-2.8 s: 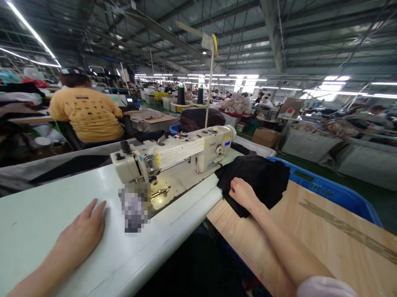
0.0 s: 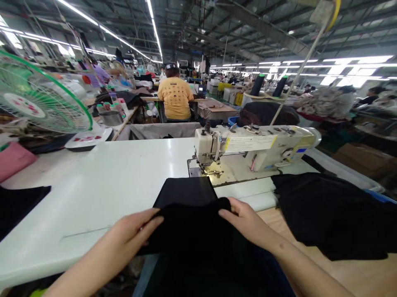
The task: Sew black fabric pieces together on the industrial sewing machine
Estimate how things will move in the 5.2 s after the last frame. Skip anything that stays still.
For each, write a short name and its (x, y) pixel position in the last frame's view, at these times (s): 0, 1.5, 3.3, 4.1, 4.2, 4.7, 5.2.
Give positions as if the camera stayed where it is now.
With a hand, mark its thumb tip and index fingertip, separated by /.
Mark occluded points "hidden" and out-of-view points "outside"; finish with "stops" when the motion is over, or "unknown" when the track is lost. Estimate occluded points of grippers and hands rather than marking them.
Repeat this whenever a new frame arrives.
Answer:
black fabric piece: (188, 213) (207, 201) (188, 193) (184, 208) (184, 205) (184, 203) (186, 193)
left hand: (164, 210)/(159, 220) (179, 179)/(176, 179) unknown
right hand: (219, 209)/(219, 214) (242, 183)/(243, 180) (229, 211)/(231, 205) (217, 221)/(213, 224) (216, 219)/(211, 222) (215, 216)/(210, 219) (218, 221)/(208, 215)

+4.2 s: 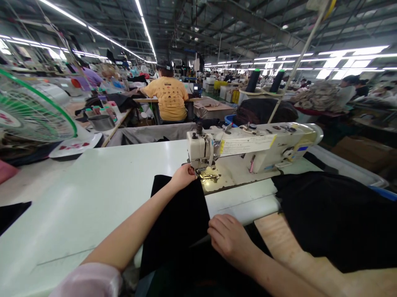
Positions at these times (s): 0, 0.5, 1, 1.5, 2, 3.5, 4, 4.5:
black fabric piece: (176, 221) (176, 218) (176, 209) (174, 181) (170, 167) hidden (167, 137) hidden
black fabric piece: hidden hidden (334, 216) (334, 216) (334, 216) (354, 208) (358, 216) (354, 225)
left hand: (194, 178)/(194, 176) (194, 175)/(193, 173) (199, 236)/(208, 231) (198, 203)/(202, 198) (194, 183)/(196, 176) unknown
right hand: (214, 233)/(209, 236) (213, 229)/(207, 233) (215, 235)/(205, 229) (207, 200)/(200, 197) (205, 190)/(199, 186) (306, 206)/(302, 203) (355, 191)/(351, 196) unknown

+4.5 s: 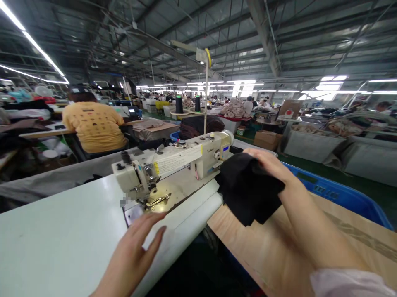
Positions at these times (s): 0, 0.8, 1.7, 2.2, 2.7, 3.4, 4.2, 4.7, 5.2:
black fabric piece: (231, 198) (114, 261) outside (115, 276) outside outside (83, 269) (116, 247) outside
left hand: (163, 232)/(162, 216) (128, 200)/(129, 204) unknown

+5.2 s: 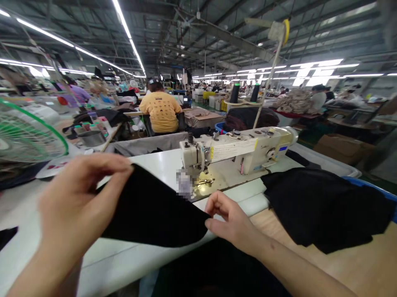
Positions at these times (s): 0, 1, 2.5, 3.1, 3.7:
black fabric piece: (152, 210) (176, 226) (169, 178) (160, 174) (154, 176)
black fabric piece: hidden hidden (320, 201) (311, 199) (300, 199)
left hand: (137, 166)/(136, 163) (190, 184)/(189, 182) (191, 192)/(195, 192) (184, 188)/(184, 177) (184, 207)/(190, 199)
right hand: (206, 224)/(211, 213) (213, 233)/(207, 237) (201, 192)/(195, 191) (287, 196)/(288, 197) (288, 182)/(289, 183)

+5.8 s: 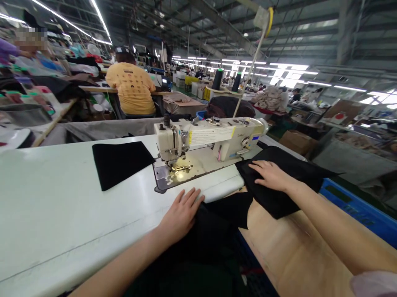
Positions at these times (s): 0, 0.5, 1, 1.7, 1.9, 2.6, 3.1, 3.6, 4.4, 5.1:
black fabric piece: (217, 219) (218, 226) (217, 212) (164, 206) (153, 203) (154, 226) (157, 205) (159, 202) (153, 203) (158, 196)
left hand: (190, 216)/(205, 198) (194, 216)/(207, 204) (226, 280)/(200, 205) (166, 183)/(176, 186) (141, 167)/(146, 173) unknown
right hand: (254, 172)/(249, 165) (226, 206)/(218, 204) unknown

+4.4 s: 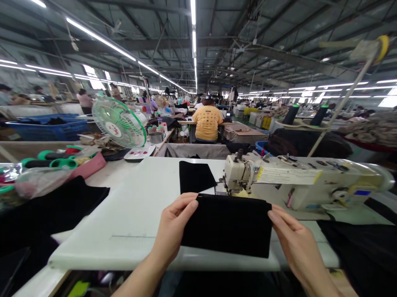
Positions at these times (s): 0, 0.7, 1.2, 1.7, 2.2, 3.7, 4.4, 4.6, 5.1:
black fabric piece: (228, 225) (233, 220) (236, 217) (239, 225) (206, 231) (212, 228) (212, 203) (212, 191) (208, 178)
left hand: (198, 202)/(202, 204) (203, 197)/(199, 197) (206, 200)/(195, 196) (204, 207)/(194, 199) (210, 171)/(208, 170) (228, 192)/(228, 188) (233, 233)/(239, 230) (231, 218)/(235, 216) (227, 199)/(230, 195)
right hand: (268, 214)/(266, 209) (276, 213)/(278, 207) (279, 209)/(278, 210) (282, 208)/(283, 211) (252, 261)/(254, 249) (249, 256)/(241, 255) (242, 234)/(235, 228) (239, 218)/(233, 214) (236, 211)/(230, 206)

